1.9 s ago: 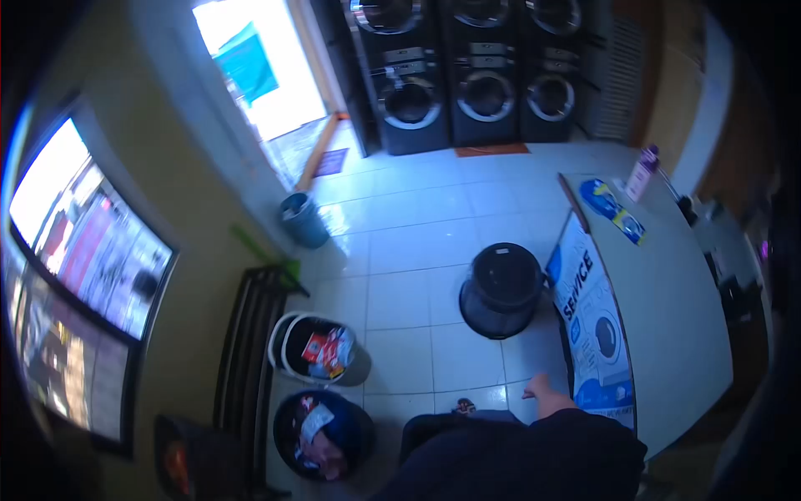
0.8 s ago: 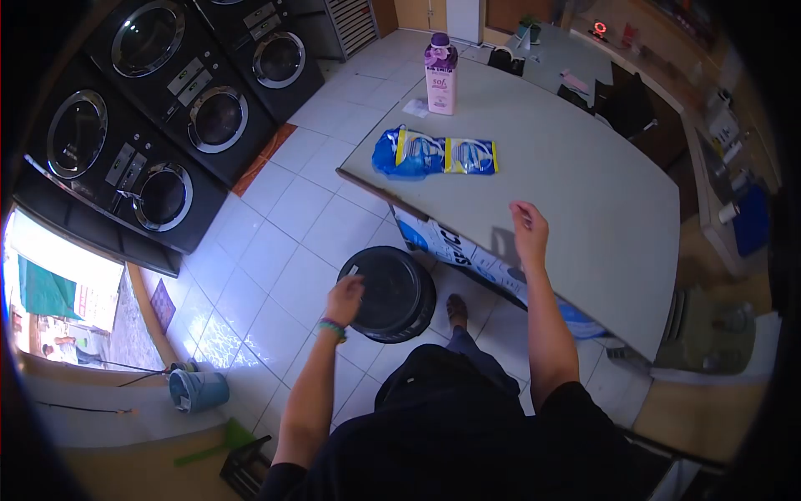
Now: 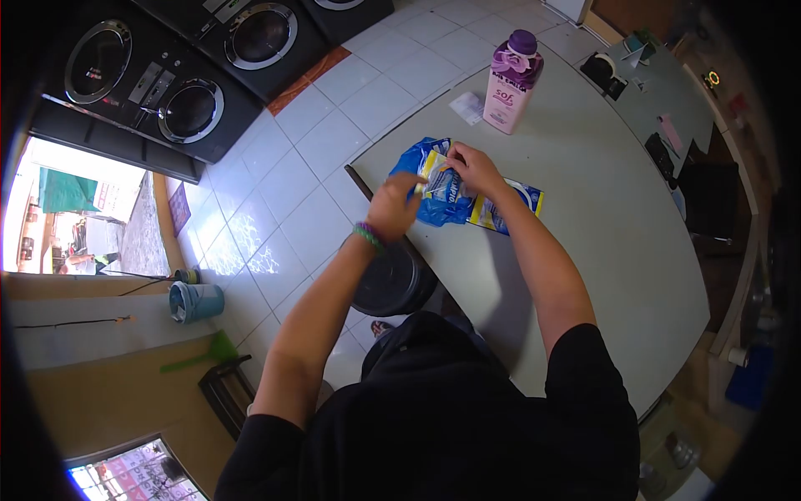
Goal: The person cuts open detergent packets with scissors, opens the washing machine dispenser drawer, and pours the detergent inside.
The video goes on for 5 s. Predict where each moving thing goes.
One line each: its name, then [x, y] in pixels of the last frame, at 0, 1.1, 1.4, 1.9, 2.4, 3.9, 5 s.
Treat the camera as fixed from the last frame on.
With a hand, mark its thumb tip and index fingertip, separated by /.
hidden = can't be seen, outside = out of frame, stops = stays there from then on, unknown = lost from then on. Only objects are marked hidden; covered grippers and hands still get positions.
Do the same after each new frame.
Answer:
blue and yellow detergent packet: [441, 183] [497, 255] [489, 240] [481, 254] [462, 273] [343, 157] [220, 374]
strip of blue and yellow detergent packets: [507, 208] [537, 264] [538, 239] [530, 244] [505, 269] [584, 266] [207, 403]
left hand: [417, 195]/[424, 181] [539, 228]/[533, 225] [387, 138]/[375, 132] [489, 236]/[504, 215] [491, 244]/[488, 241] [268, 150]/[283, 146] [193, 392]/[190, 395]
right hand: [448, 162]/[452, 159] [548, 235]/[556, 240] [514, 219]/[517, 222] [507, 231]/[507, 230] [500, 249]/[503, 250] [628, 207]/[611, 220] [196, 384]/[196, 381]

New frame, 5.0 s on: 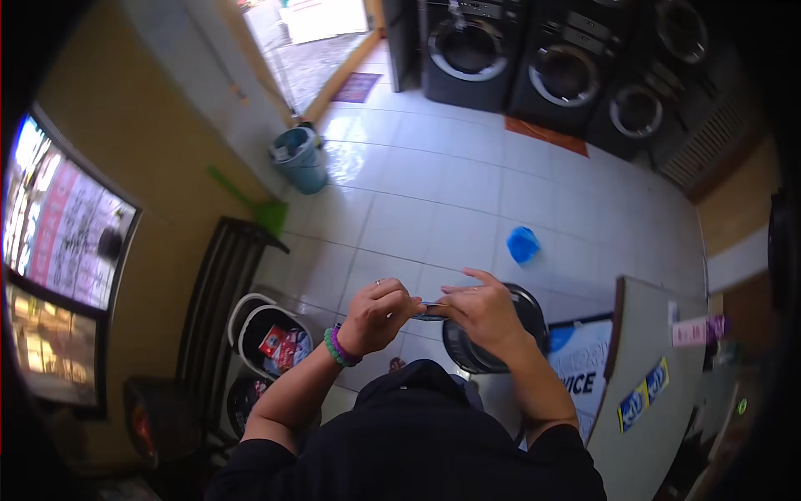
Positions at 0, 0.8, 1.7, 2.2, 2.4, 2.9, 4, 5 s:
blue and yellow detergent packet: [429, 311] [258, 129] [197, 135] [219, 102] [224, 97] [235, 80] [244, 81] [243, 91]
orange-handled scissors: [238, 91] [238, 91] [241, 91] [237, 83] [240, 69] [244, 54] [244, 55] [235, 65]
left hand: [416, 308]/[410, 309] [253, 135]/[253, 130] [195, 137]/[192, 137] [218, 103]/[216, 104] [222, 96]/[223, 99] [232, 78]/[234, 82] [243, 80]/[244, 81] [242, 88]/[243, 91]
right hand: [445, 309]/[446, 305] [262, 94]/[258, 92] [244, 104]/[249, 102] [248, 86]/[245, 95] [253, 76]/[255, 81] [257, 65]/[267, 64] [261, 68]/[272, 65] [252, 81]/[262, 78]

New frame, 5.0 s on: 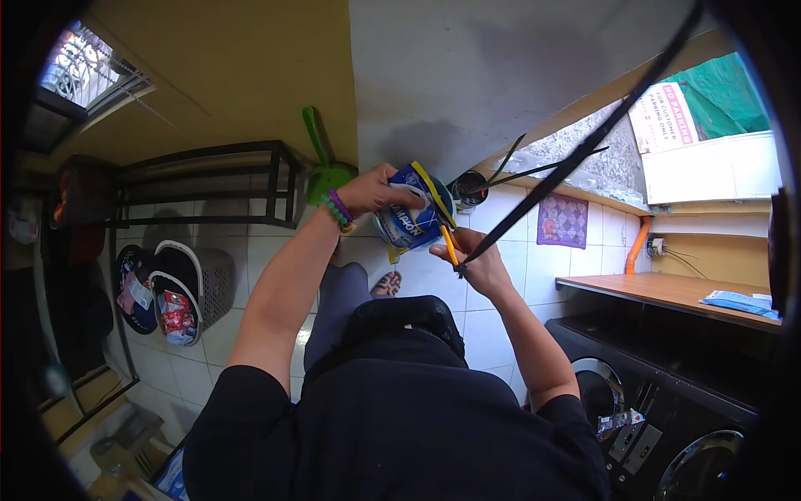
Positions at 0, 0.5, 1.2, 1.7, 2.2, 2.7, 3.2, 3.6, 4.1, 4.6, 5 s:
blue and yellow detergent packet: [411, 210] [397, 211] [414, 201] [407, 210] [416, 215] [493, 342] [533, 476] outside outside outside outside
orange-handled scissors: [447, 238] [434, 229] [446, 215] [451, 212] [465, 200] [469, 143] stops
left hand: [418, 205]/[420, 199] [404, 205]/[409, 198] [422, 184]/[428, 184] [413, 199]/[416, 198] [398, 195]/[403, 199] [516, 316]/[513, 326] [549, 471]/[546, 469] outside outside outside [603, 499]/[600, 499]
right hand: [434, 248]/[458, 260] [421, 239]/[442, 248] [431, 220]/[453, 239] [439, 199]/[447, 227] [478, 208]/[460, 206] [485, 391]/[493, 384] outside outside outside outside [594, 496]/[593, 494]

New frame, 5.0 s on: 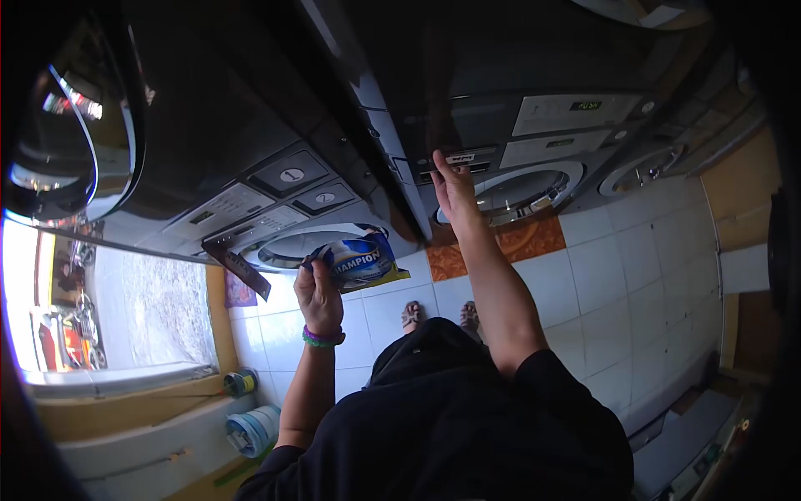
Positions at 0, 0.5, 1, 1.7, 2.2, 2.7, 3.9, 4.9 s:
blue and yellow detergent packet: [355, 262] [377, 230] [396, 212] [417, 205] [414, 203] [413, 203] [408, 202] [407, 208]
washing machine dispenser drawer: [457, 164] [465, 214] stops
left hand: [314, 261]/[331, 257] [348, 209]/[359, 213] [388, 188]/[394, 191] [398, 218]/[409, 193] [390, 205]/[398, 197] [388, 200]/[403, 179] [376, 209]/[379, 208] [385, 223]/[379, 225]
right hand: [439, 158]/[447, 152] [458, 276]/[481, 251] [384, 224]/[392, 209] [422, 202]/[406, 192] [408, 202]/[397, 199] [399, 200]/[392, 193] [412, 194]/[408, 188] [416, 200]/[412, 194]

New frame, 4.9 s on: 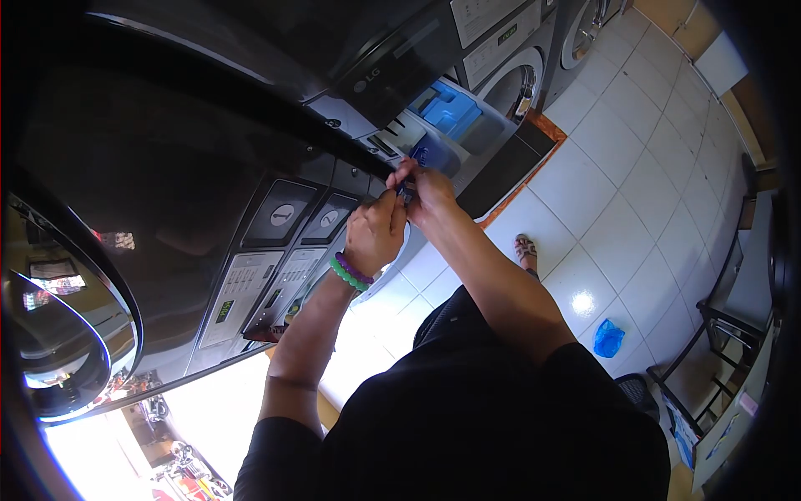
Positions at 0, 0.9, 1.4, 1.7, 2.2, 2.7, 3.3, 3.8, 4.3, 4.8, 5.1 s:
blue and yellow detergent packet: [411, 175] [410, 170] [398, 175] [321, 213] [345, 300] [388, 280] [396, 281] [388, 331] [381, 450] [376, 496] [372, 494]
washing machine dispenser drawer: [468, 145] [468, 145] [468, 145] [452, 122] [422, 108] stops
left hand: [400, 201]/[394, 208] [395, 200]/[389, 203] [404, 206]/[412, 213] [360, 218]/[379, 216] [390, 296]/[390, 276] [433, 277]/[434, 256] [441, 276]/[442, 258] [422, 339]/[432, 326] [405, 459]/[408, 449] outside outside/[472, 499]
right hand: [413, 164]/[406, 160] [478, 176]/[451, 171] [561, 148]/[535, 147] [514, 99]/[496, 108] [502, 71]/[514, 57] [534, 38]/[539, 16] [536, 52]/[540, 28] [531, 111]/[536, 103] [392, 463]/[386, 460] outside/[378, 499] [374, 498]/[376, 495]

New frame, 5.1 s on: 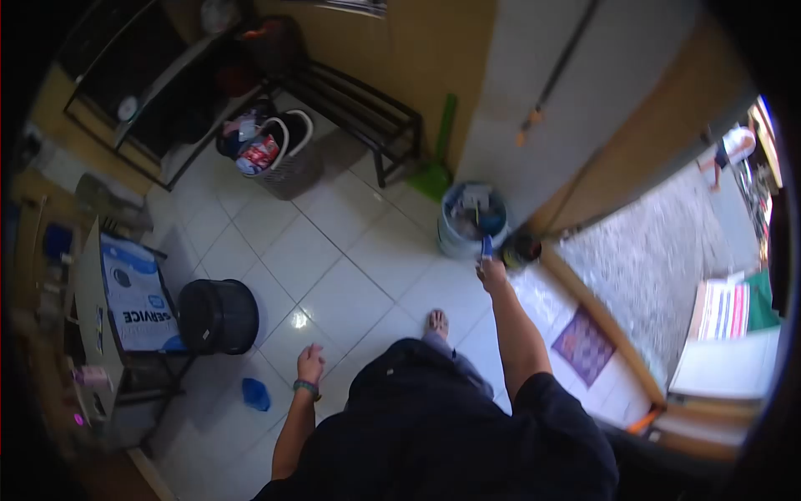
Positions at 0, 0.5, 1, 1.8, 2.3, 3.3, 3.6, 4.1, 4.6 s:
blue and yellow detergent packet: [486, 250] hidden hidden hidden hidden [485, 226] stops
blue plastic bag: [255, 393] [255, 393] [255, 393] [255, 393] [253, 393] [249, 374] [314, 326] [431, 228] [455, 211]
left hand: [316, 345]/[325, 350] [322, 382]/[327, 388] [220, 377]/[225, 379] [216, 416]/[214, 414] [255, 392]/[257, 396] [231, 381]/[235, 368] [305, 322]/[319, 319] [354, 219]/[361, 226] [335, 285]/[336, 295]
right hand: [481, 254]/[478, 259] [431, 239]/[441, 231] [287, 274]/[291, 272] [180, 325]/[182, 322] [243, 356]/[241, 348] [245, 369]/[251, 361] [305, 351]/[303, 336] [435, 228]/[438, 224] [449, 208]/[453, 208]

